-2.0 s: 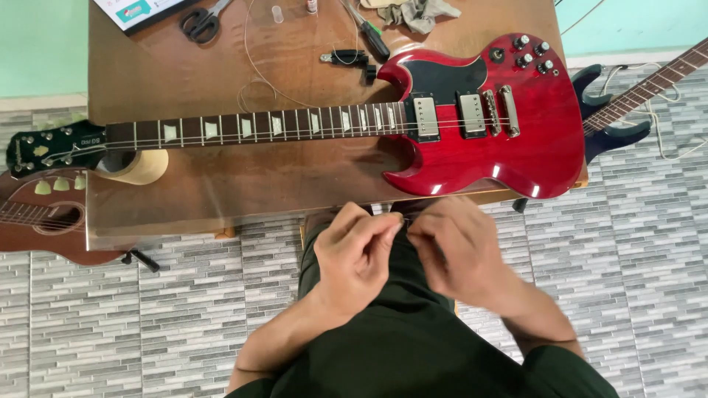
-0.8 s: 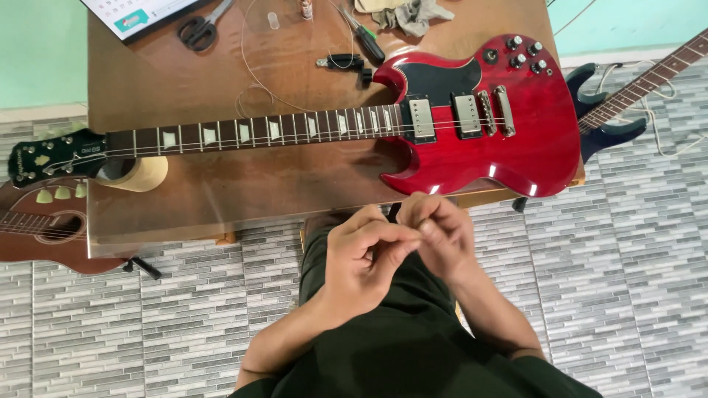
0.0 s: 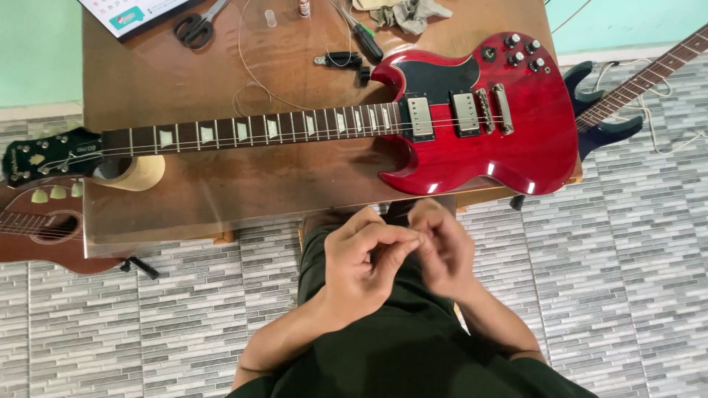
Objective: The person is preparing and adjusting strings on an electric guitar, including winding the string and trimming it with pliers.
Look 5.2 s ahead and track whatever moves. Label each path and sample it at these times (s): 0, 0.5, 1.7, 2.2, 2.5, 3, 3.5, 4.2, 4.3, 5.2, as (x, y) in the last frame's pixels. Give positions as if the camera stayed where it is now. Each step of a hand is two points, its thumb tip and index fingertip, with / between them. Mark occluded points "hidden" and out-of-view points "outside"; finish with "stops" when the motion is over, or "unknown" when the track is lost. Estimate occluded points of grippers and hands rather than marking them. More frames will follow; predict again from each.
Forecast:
short piece of guitar string: (421, 235) (423, 237) (405, 209) (405, 207) (412, 225) (407, 214) (426, 225) (423, 230) (424, 237) (426, 247)
left hand: (412, 237)/(415, 236) (414, 240)/(417, 240) (385, 215)/(392, 208) (381, 210)/(387, 207) (402, 225)/(405, 224) (390, 214)/(399, 216) (413, 224)/(428, 225) (401, 229)/(417, 231) (403, 233)/(420, 230) (405, 247)/(417, 247)
right hand: (420, 233)/(411, 235) (425, 227)/(417, 228) (432, 212)/(425, 206) (432, 218)/(432, 217) (423, 218)/(421, 220) (418, 218)/(422, 216) (436, 226)/(434, 226) (441, 249)/(435, 248) (429, 255)/(427, 254) (423, 263)/(424, 256)

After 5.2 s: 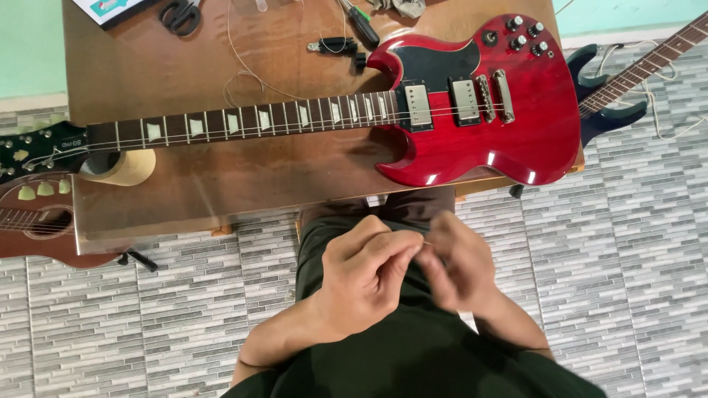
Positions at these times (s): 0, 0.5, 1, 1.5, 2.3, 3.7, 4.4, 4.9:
short piece of guitar string: (426, 242) (430, 250) (424, 227) (425, 241) (424, 229) (429, 227) stops
left hand: (404, 242)/(417, 243) (415, 255)/(421, 253) (405, 230)/(419, 232) (405, 237)/(419, 234) (406, 236)/(413, 229) (414, 227)/(421, 231) stops
right hand: (423, 258)/(424, 250) (434, 219)/(431, 223) (451, 232)/(443, 230) (425, 277)/(425, 272) (423, 254)/(421, 247) (440, 189)/(440, 193) (417, 209)/(409, 212) (427, 168)/(426, 169)

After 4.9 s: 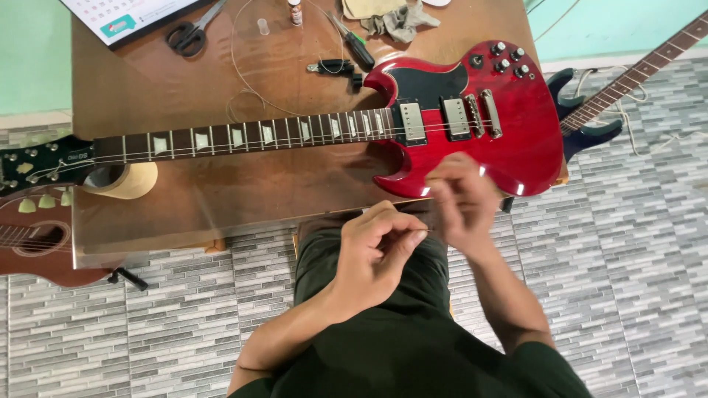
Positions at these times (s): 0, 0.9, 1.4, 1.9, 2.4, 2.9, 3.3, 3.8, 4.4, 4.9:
short piece of guitar string: (430, 229) (431, 219) (423, 211) (426, 223) (424, 217) (428, 222) (426, 229) (419, 217) (413, 221) (407, 219)
left hand: (421, 229)/(426, 232) (422, 221)/(428, 223) (416, 206)/(417, 206) (423, 212)/(427, 213) (415, 216)/(417, 217) (417, 226)/(422, 230) (419, 229)/(422, 231) (408, 216)/(413, 219) (398, 221)/(406, 223) (401, 209)/(402, 211)
right hand: (428, 177)/(426, 179) (465, 205)/(462, 206) (418, 260)/(421, 267) (416, 258)/(412, 259) (455, 218)/(452, 210) (430, 171)/(427, 180) (408, 207)/(400, 212) (392, 230)/(386, 226) (384, 239)/(379, 227) (406, 282)/(402, 276)

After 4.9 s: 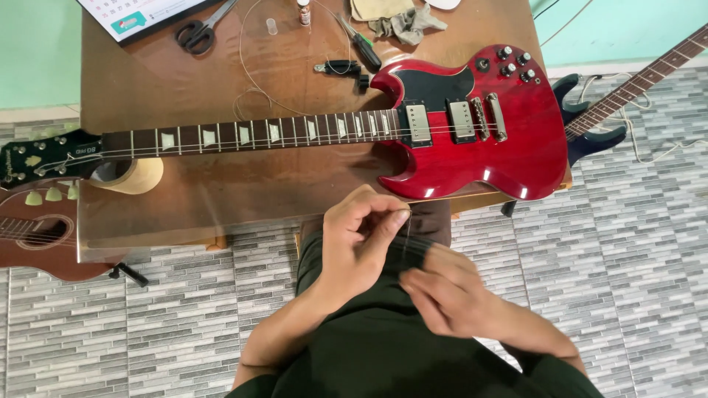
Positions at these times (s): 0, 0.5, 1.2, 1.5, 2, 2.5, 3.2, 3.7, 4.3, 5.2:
short piece of guitar string: (409, 222) (420, 220) (425, 221) (416, 216) (430, 211) (435, 245) (433, 249) (425, 235) (425, 233) (414, 227)
left hand: (404, 212)/(404, 214) (412, 208)/(415, 209) (414, 224)/(419, 227) (406, 196)/(408, 194) (424, 196)/(429, 193) (429, 275)/(433, 268) (423, 254)/(426, 250) (412, 220)/(414, 221) (411, 237)/(413, 234) (405, 229)/(404, 223)
right hand: (407, 285)/(404, 279) (441, 274)/(437, 277) (432, 197)/(430, 204) (419, 267)/(413, 272) (417, 259)/(418, 265) (422, 191)/(421, 194) (441, 240)/(394, 212) (453, 302)/(482, 303) (458, 245)/(467, 233) (521, 206)/(457, 188)

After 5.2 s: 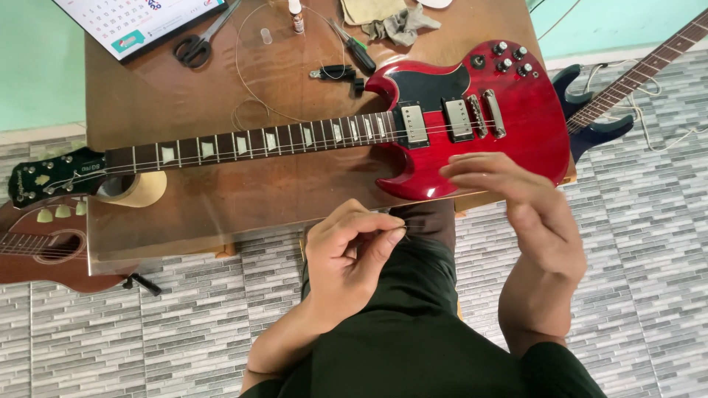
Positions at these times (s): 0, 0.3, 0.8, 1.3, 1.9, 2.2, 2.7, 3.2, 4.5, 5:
short piece of guitar string: (408, 229) (415, 227) (422, 224) (430, 241) (432, 241) (435, 254) (435, 253) (434, 248) (431, 250) (426, 245)
left hand: (400, 231)/(398, 225) (407, 220)/(409, 211) (409, 220)/(418, 216) (416, 240)/(426, 242) (416, 246)/(420, 241) (425, 256)/(427, 250) (424, 256)/(428, 251) (417, 249)/(421, 248) (415, 253)/(419, 250) (408, 247)/(411, 245)
right hand: (512, 204)/(451, 187) (411, 232)/(415, 224) (424, 231)/(421, 227) (426, 229)/(426, 229) (437, 212)/(429, 208) (426, 264)/(426, 262) (424, 220)/(423, 220) (438, 200)/(436, 201) (444, 199)/(445, 202) (464, 226)/(474, 248)

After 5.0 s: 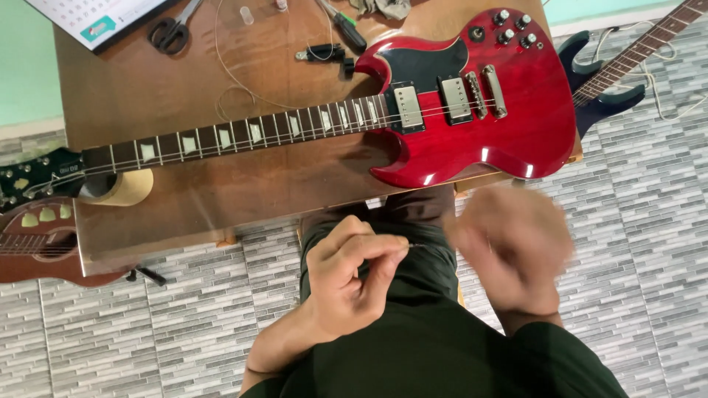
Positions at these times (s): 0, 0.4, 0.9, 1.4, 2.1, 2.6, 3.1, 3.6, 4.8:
short piece of guitar string: (416, 244) (418, 252) (412, 253) (408, 259) (399, 265) (391, 249) (398, 247) (398, 237) (405, 257)
left hand: (397, 247)/(401, 245) (402, 259)/(405, 258) (394, 261)/(396, 256) (394, 268)/(394, 265) (385, 256)/(386, 251) (376, 240)/(378, 235) (385, 246)/(385, 245) (383, 243)/(386, 240) (393, 263)/(394, 258)
right hand: (455, 226)/(467, 247) (424, 196)/(421, 202) (435, 211)/(437, 219) (422, 204)/(418, 203) (414, 345)/(412, 332) (417, 340)/(419, 328) (461, 287)/(511, 300) (428, 213)/(438, 220) (400, 299)/(416, 305)

